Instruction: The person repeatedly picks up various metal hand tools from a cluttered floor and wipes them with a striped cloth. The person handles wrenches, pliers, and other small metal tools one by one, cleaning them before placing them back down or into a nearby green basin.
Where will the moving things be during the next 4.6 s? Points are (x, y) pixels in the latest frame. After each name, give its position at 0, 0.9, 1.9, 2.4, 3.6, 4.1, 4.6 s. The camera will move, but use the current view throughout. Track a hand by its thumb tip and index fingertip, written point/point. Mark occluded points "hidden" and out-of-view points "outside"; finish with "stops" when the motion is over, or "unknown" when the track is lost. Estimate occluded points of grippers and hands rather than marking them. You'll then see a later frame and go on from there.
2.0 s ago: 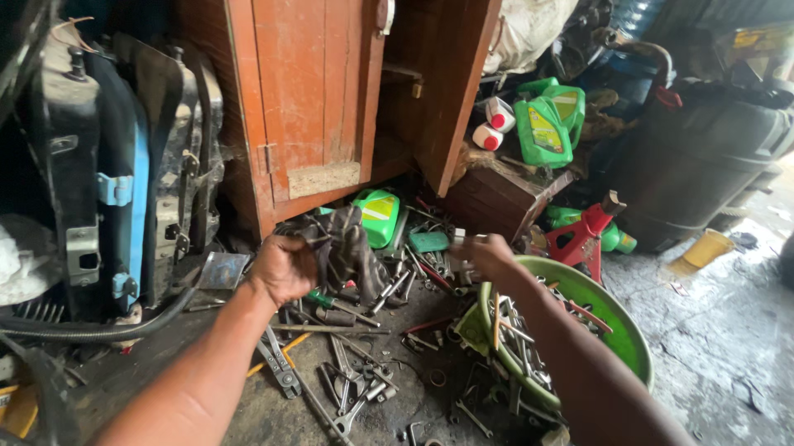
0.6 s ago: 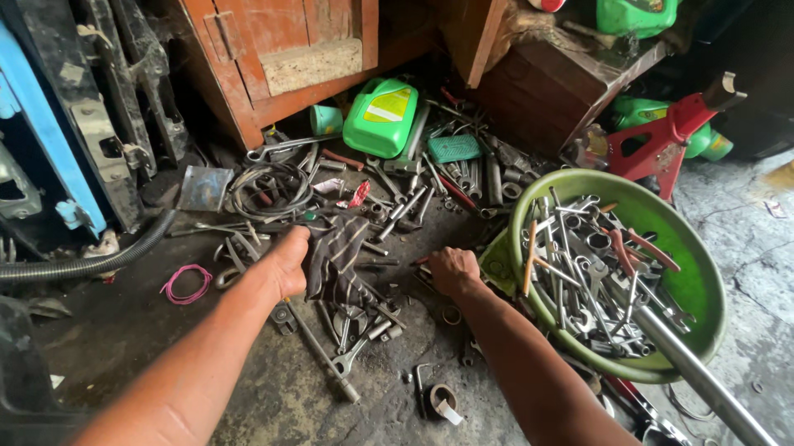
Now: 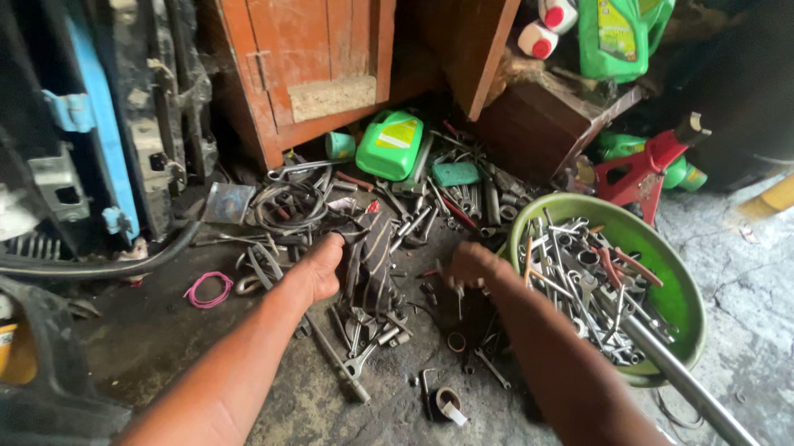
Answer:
dark striped cloth: (370, 258) (347, 242) (342, 213) (365, 205) (360, 196) (414, 184) (382, 215)
small metal socket piece: (457, 285) (350, 234) (349, 208) hidden (373, 165) (338, 171) (343, 191)
left hand: (355, 237)/(368, 240) (324, 221)/(336, 214) (326, 203)/(334, 208) (363, 224)/(375, 230) (352, 166)/(358, 166) (322, 161)/(327, 155) (318, 176)/(335, 170)
right hand: (450, 279)/(450, 280) (336, 248)/(345, 237) (344, 213)/(351, 212) (375, 180)/(390, 202) (362, 174)/(383, 189) (431, 170)/(440, 187) (378, 177)/(408, 193)

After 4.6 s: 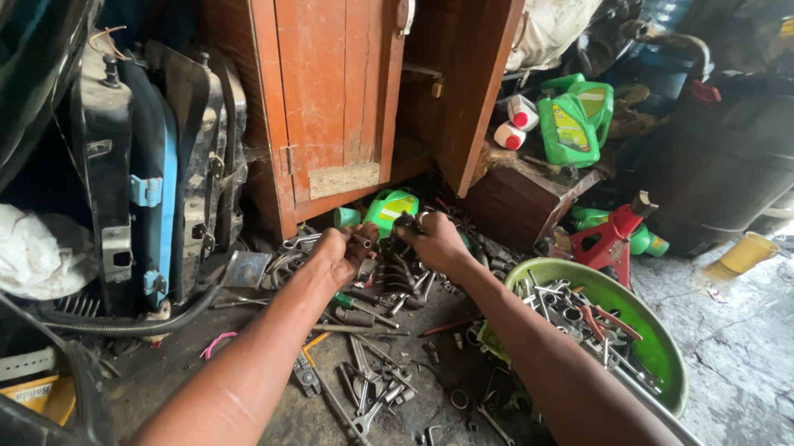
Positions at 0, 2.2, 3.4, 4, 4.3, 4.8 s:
dark striped cloth: (399, 258) (380, 297) (387, 298) (379, 308) stops
small metal socket piece: (365, 243) (525, 271) hidden hidden hidden hidden
handful of small metal bits: hidden hidden hidden (451, 321) (455, 332) (440, 342)
left hand: (345, 232)/(359, 227) (374, 265)/(374, 259) (378, 276)/(397, 281) (376, 284)/(387, 289) (377, 290)/(385, 294) (380, 290)/(389, 296)
right hand: (397, 229)/(418, 242) (526, 283)/(528, 283) (456, 322)/(457, 327) (471, 342)/(461, 330) (464, 341)/(461, 332) (457, 350)/(454, 343)

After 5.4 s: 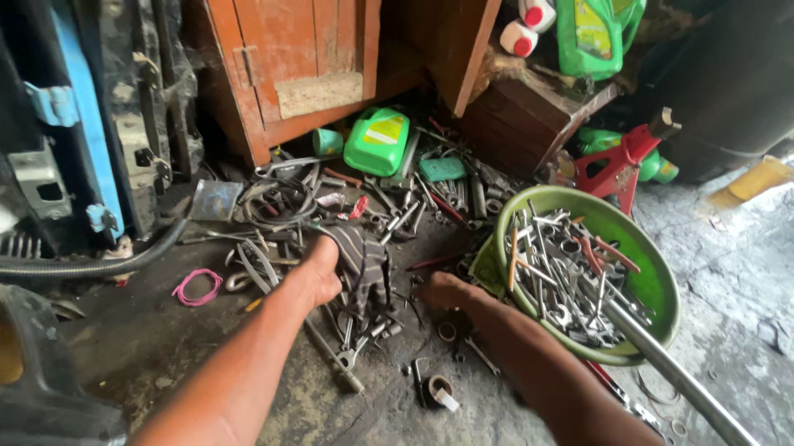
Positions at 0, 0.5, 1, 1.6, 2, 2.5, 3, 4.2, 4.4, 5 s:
dark striped cloth: (361, 263) (366, 234) (368, 220) (341, 215) (349, 221) (362, 217) (349, 225) (334, 189) (337, 184) (307, 216)
handful of small metal bits: (421, 290) (396, 214) (416, 186) (351, 192) (357, 196) (359, 202) (361, 198) (385, 207) (389, 207) (566, 232)
left hand: (353, 231)/(366, 241) (353, 198)/(367, 197) (351, 191)/(356, 190) (330, 185)/(338, 191) (347, 191)/(360, 197) (345, 189)/(355, 186) (338, 203)/(343, 200) (318, 143)/(327, 150) (309, 134)/(321, 146) (275, 150)/(306, 163)
right hand: (422, 291)/(432, 298) (387, 202)/(390, 203) (395, 169)/(402, 182) (338, 197)/(342, 182) (355, 193)/(357, 191) (392, 195)/(387, 180) (365, 225)/(356, 188) (379, 185)/(382, 210) (387, 174)/(393, 218) (562, 214)/(562, 243)

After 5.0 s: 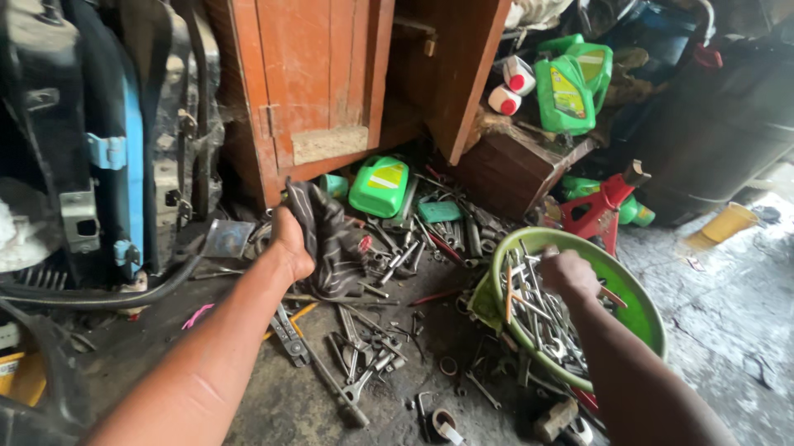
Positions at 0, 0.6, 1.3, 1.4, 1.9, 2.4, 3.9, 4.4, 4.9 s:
dark striped cloth: (328, 242) (321, 291) (340, 287) (340, 285) (316, 263) (356, 241) (370, 234) (385, 247) (360, 249)
red-handled groove-joint pliers: (439, 296) (433, 282) (429, 272) (429, 271) (458, 218) (383, 173) (367, 157) (392, 142) (388, 130)
left hand: (302, 187)/(328, 197) (302, 251)/(323, 258) (326, 256)/(341, 265) (329, 256)/(343, 264) (302, 219)/(311, 227) (357, 213)/(365, 222) (352, 184)/(366, 198) (382, 206)/(395, 213) (358, 170)/(381, 195)
right hand: (545, 241)/(547, 267) (418, 293)/(428, 283) (427, 285)/(429, 288) (426, 276)/(425, 279) (436, 235)/(432, 241) (461, 218)/(469, 218) (393, 179)/(397, 222) (416, 160)/(407, 197) (420, 149)/(416, 185)

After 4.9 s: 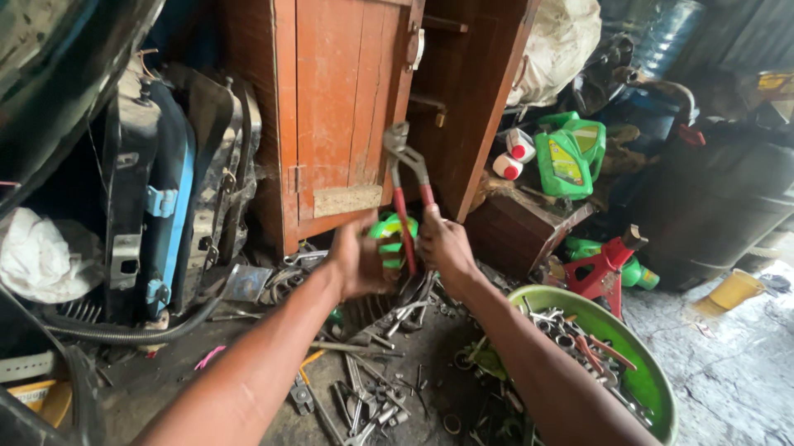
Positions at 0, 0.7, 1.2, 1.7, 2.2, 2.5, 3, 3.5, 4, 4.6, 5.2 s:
dark striped cloth: (378, 291) (413, 299) (442, 235) (438, 232) (406, 256) (401, 250) (401, 296) (427, 314) (412, 249) (437, 237) (453, 258)
red-handled groove-joint pliers: (411, 198) (402, 230) (417, 227) (422, 227) (398, 223) (385, 217) (368, 233) (377, 244) (394, 272) (407, 282) (395, 262)
left hand: (380, 223)/(398, 244) (390, 235)/(398, 243) (423, 242)/(403, 260) (427, 262)/(406, 258) (376, 210)/(384, 238) (367, 211)/(376, 238) (352, 221)/(367, 242) (386, 248)/(385, 249) (406, 280)/(410, 283) (413, 299)/(410, 295) (399, 283)/(391, 275)
right hand: (433, 206)/(429, 236) (444, 261)/(429, 255) (434, 238)/(433, 235) (429, 230)/(436, 234) (400, 221)/(417, 228) (390, 227)/(407, 233) (385, 270)/(397, 277) (404, 291)/(417, 287) (413, 235)/(418, 245) (437, 239)/(438, 229) (467, 228)/(470, 238)

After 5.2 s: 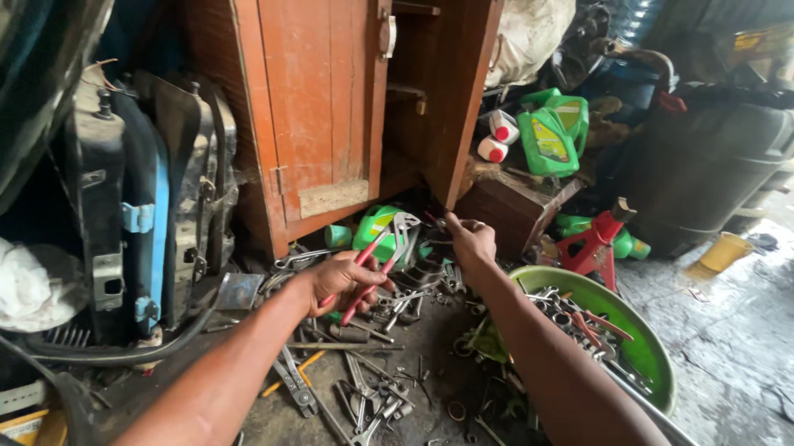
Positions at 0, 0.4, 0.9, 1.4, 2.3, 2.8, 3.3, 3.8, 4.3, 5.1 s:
dark striped cloth: (437, 248) (389, 255) (383, 256) (371, 279) (407, 262) (398, 272) (403, 266) (374, 257) (490, 295) hidden
red-handled groove-joint pliers: (376, 258) (364, 274) (370, 269) (364, 273) (354, 273) (358, 282) (366, 273) (362, 276) (381, 252) (569, 328)
left hand: (381, 278)/(373, 271) (383, 291)/(385, 278) (340, 286)/(344, 282) (335, 285)/(340, 282) (307, 292)/(312, 287) (321, 302)/(325, 301) (327, 300)/(331, 300) (362, 292)/(350, 283) (364, 276)/(364, 270) (395, 301)/(386, 299)
right hand: (447, 217)/(452, 226) (384, 246)/(383, 240) (388, 254)/(386, 241) (373, 263)/(374, 255) (412, 267)/(402, 264) (390, 281)/(383, 272) (404, 273)/(400, 265) (377, 263)/(376, 253) (479, 276)/(496, 297) (567, 289)/(577, 301)

